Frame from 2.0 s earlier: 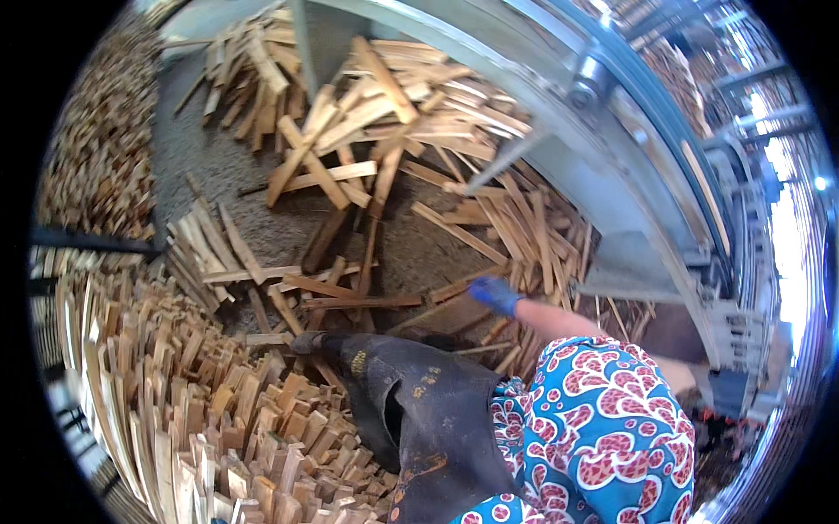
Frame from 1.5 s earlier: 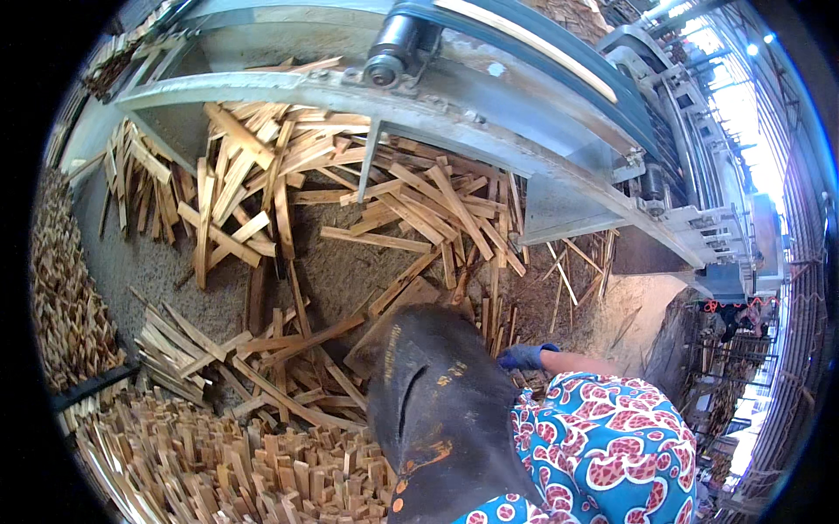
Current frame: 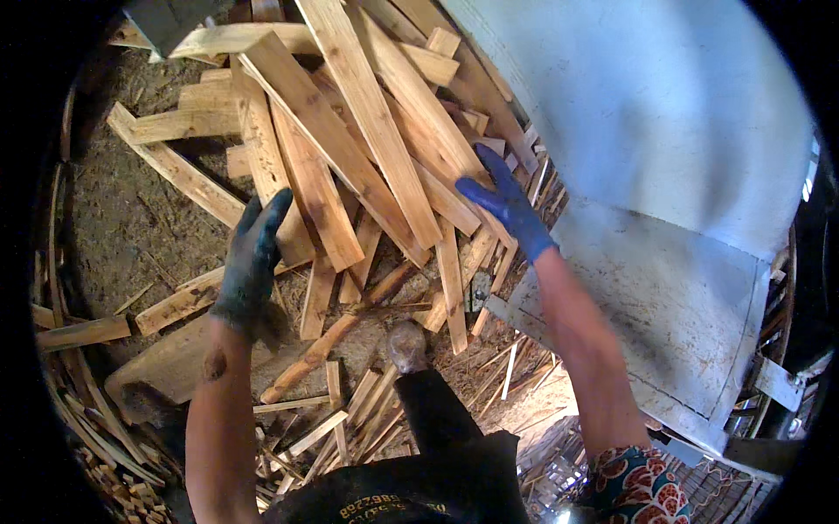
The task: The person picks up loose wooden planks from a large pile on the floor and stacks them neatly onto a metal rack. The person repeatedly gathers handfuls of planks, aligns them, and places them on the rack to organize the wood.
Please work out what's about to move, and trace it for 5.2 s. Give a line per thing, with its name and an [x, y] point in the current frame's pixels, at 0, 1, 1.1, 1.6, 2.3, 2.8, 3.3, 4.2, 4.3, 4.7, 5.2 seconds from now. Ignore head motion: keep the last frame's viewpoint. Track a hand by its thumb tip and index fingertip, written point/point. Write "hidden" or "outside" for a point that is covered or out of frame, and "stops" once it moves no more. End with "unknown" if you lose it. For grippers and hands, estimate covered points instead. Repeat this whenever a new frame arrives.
small bundle of wooden planks: [367, 144] [349, 208] [347, 233] [335, 213] outside [398, 514] outside hidden hidden hidden hidden
left hand: [287, 204]/[279, 192] [396, 328]/[360, 297] [401, 353]/[367, 314] [339, 298]/[318, 264] outside/[500, 501] [484, 507]/[449, 473] outside unknown
right hand: [461, 184]/[476, 155] [426, 310]/[415, 301] [428, 327]/[419, 312] [382, 278]/[378, 272] [549, 491]/[528, 475] [480, 462]/[464, 459] outside/[556, 503] unknown

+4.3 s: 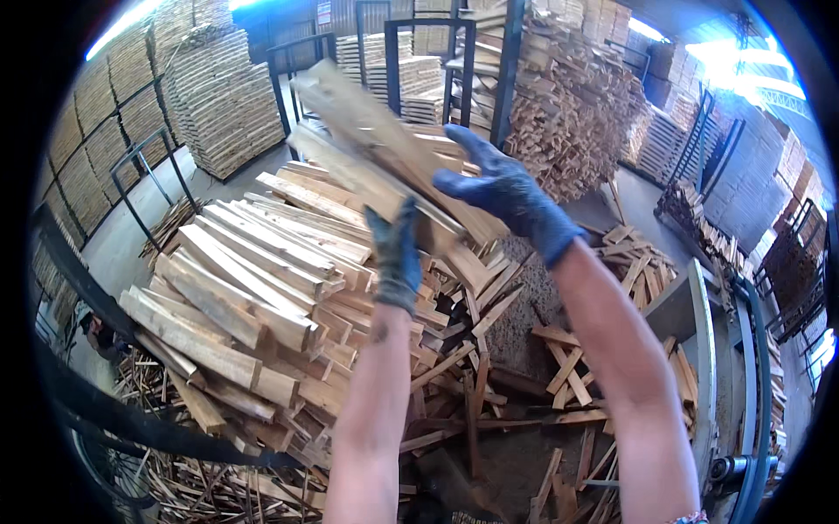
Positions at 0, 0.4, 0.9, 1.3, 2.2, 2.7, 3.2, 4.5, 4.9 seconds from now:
long wooden plank: hidden hidden outside outside [540, 503] [523, 500] [529, 523] [522, 523] [522, 523]
thin dark wooden strip: [566, 523] [566, 523] [566, 523] [566, 523] outside hidden hidden hidden hidden
left hand: [414, 218]/[404, 214] [491, 474]/[489, 459] outside outside [531, 522]/[528, 515] [525, 523]/[523, 520] outside outside outside
right hand: [448, 188]/[458, 144] [507, 518]/[509, 513] outside outside outside outside outside outside outside

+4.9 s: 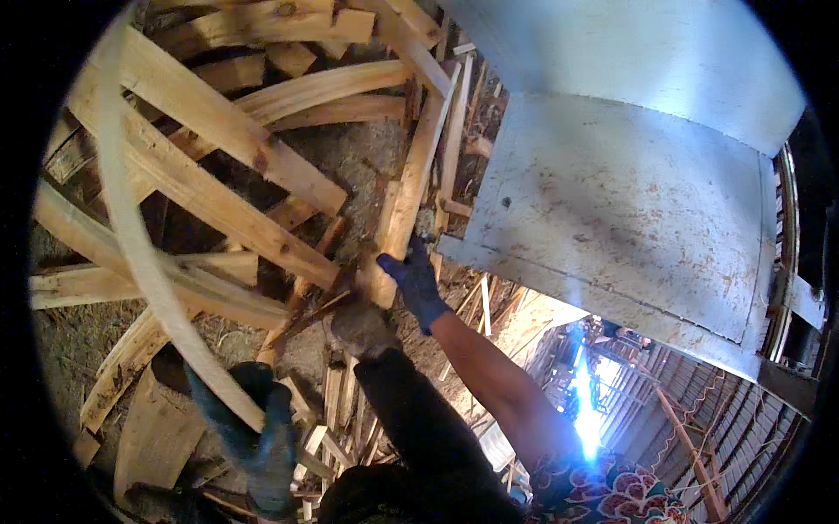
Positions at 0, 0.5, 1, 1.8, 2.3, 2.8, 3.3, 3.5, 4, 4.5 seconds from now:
wooden plank with a dark knot: [223, 121] [223, 121] [223, 121] [196, 117] [154, 145] [177, 177] [177, 177] [177, 177] hidden hidden
narrow pale wooden plank: [138, 249] [79, 286] [115, 275] [154, 249] [154, 269] [161, 308] [162, 313] [163, 307] [162, 308] [165, 320]
broad wooden plank: [410, 190] [329, 161] [68, 188] [68, 188] [68, 188] [68, 188] [68, 188] [68, 188] hidden hidden
large bundle of wooden planks: hidden hidden [163, 162] [158, 169] [148, 187] [179, 195] [182, 167] [198, 175] [175, 188] [186, 184]
left hand: [276, 398]/[195, 355] [219, 390]/[146, 351] [166, 289]/[130, 292] [221, 266]/[179, 240] [236, 280]/[198, 252] [213, 299]/[222, 279] [194, 304]/[210, 278] [204, 303]/[220, 280] [215, 309]/[228, 293] [212, 325]/[221, 303]
right hand: [379, 257]/[395, 236] [314, 420]/[300, 384] [281, 95]/[280, 51] [160, 100]/[190, 43] [178, 158]/[203, 76] outside [201, 155]/[193, 118] outside [237, 38]/[244, 33] [282, 15]/outside

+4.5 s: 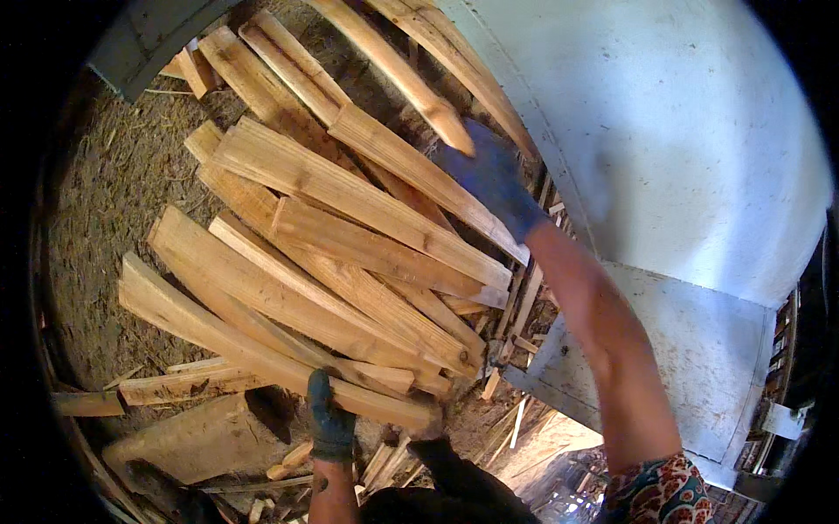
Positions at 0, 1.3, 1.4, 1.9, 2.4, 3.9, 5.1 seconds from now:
narrow pale wooden plank: [262, 359] [259, 336] [260, 348] [250, 378] [250, 376] hidden hidden
large bundle of wooden planks: [334, 269] [318, 274] [317, 272] [312, 316] [305, 317] hidden hidden
left hand: [312, 382]/[319, 366] [328, 362]/[326, 350] [320, 377]/[324, 368] [307, 410]/[325, 408] [336, 400]/[329, 383] unknown
right hand: [443, 157]/[458, 121] [430, 195]/[419, 184] [430, 219]/[417, 206] [405, 260]/[387, 258] [372, 255]/[369, 252] unknown

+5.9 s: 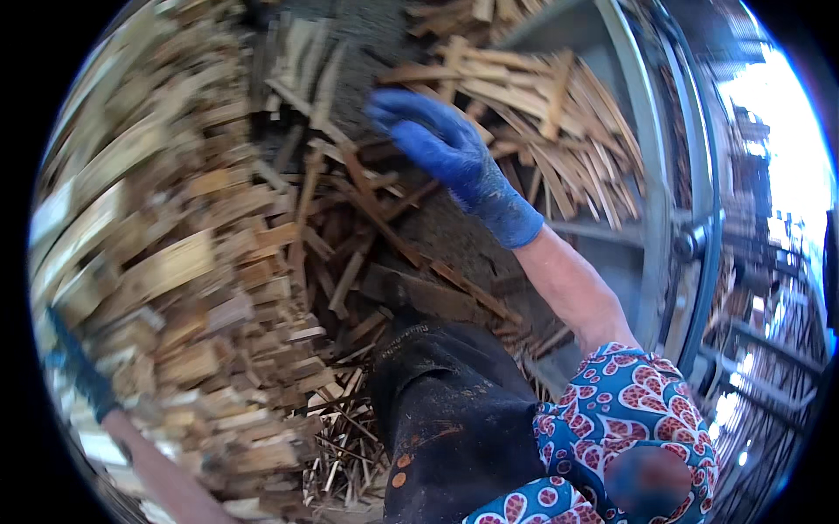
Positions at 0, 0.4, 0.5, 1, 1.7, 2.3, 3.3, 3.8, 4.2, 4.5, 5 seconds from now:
pair of bark-speckled wooden planks: [475, 291] [475, 291] [475, 291] [469, 294] [490, 319] [446, 341] [456, 390] [472, 381] [455, 332] [429, 325] [446, 175]
right hand: [414, 150]/[396, 122] [514, 334]/[521, 325] [507, 348]/[517, 337] [496, 318]/[505, 306] [516, 380]/[510, 375] [478, 373]/[464, 360] [663, 237]/[670, 217] [528, 363]/[524, 351] [518, 383]/[521, 345] [514, 385]/[498, 339] [576, 238]/[548, 208]

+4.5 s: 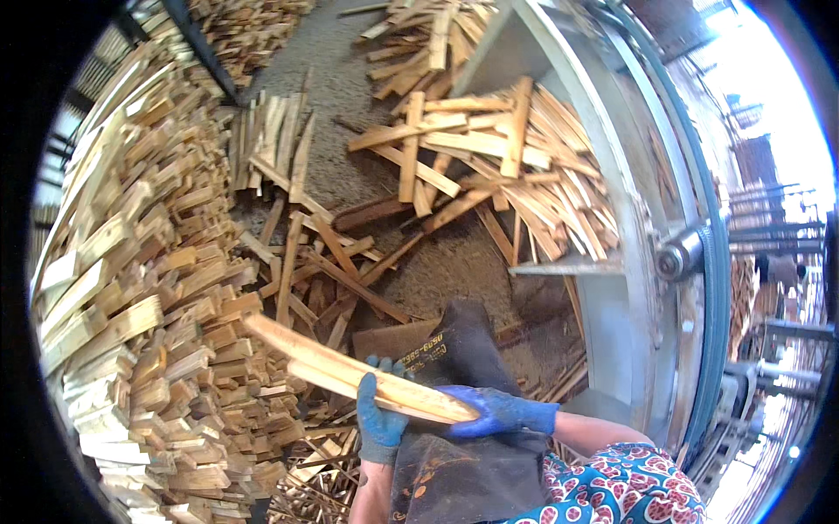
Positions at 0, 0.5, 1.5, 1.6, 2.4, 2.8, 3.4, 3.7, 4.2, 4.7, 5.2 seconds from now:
pair of bark-speckled wooden planks: [364, 380] [344, 235] [92, 100] [92, 107] hidden hidden hidden hidden hidden hidden hidden
flat pale wooden plank: hidden [46, 217] [90, 272] [86, 269] [85, 289] [81, 235] hidden hidden hidden hidden hidden
knotty wooden plank: hidden hidden [80, 173] [80, 173] [80, 190] [85, 135] [85, 135] hidden hidden hidden hidden
golden wooden plank with a rough end: hidden hidden [50, 322] [50, 322] [50, 322] [50, 322] [57, 306] [72, 332] [112, 268] [112, 268] [169, 304]
handful of reddish wooden planks: hidden hidden hidden hidden [57, 243] [57, 243] [85, 241] [104, 246] [80, 167] [76, 158] [76, 158]
left hand: [371, 377]/[374, 360] [293, 210]/[317, 205] [82, 258]/[58, 293] [81, 256]/[57, 291] [76, 271]/[65, 329] [86, 217]/[66, 255] [76, 202]/[58, 226] [81, 253]/[71, 294] [101, 129]/[86, 160] [119, 142]/[116, 173] [182, 239]/[217, 270]
right hand: [455, 432]/[440, 387] [490, 273]/[465, 247] [124, 79]/[124, 72] [125, 86]/[122, 77] [82, 191]/[76, 197] [101, 117]/[90, 127] [45, 282]/[40, 288] [54, 290]/[50, 290] [47, 197]/[47, 203] unknown

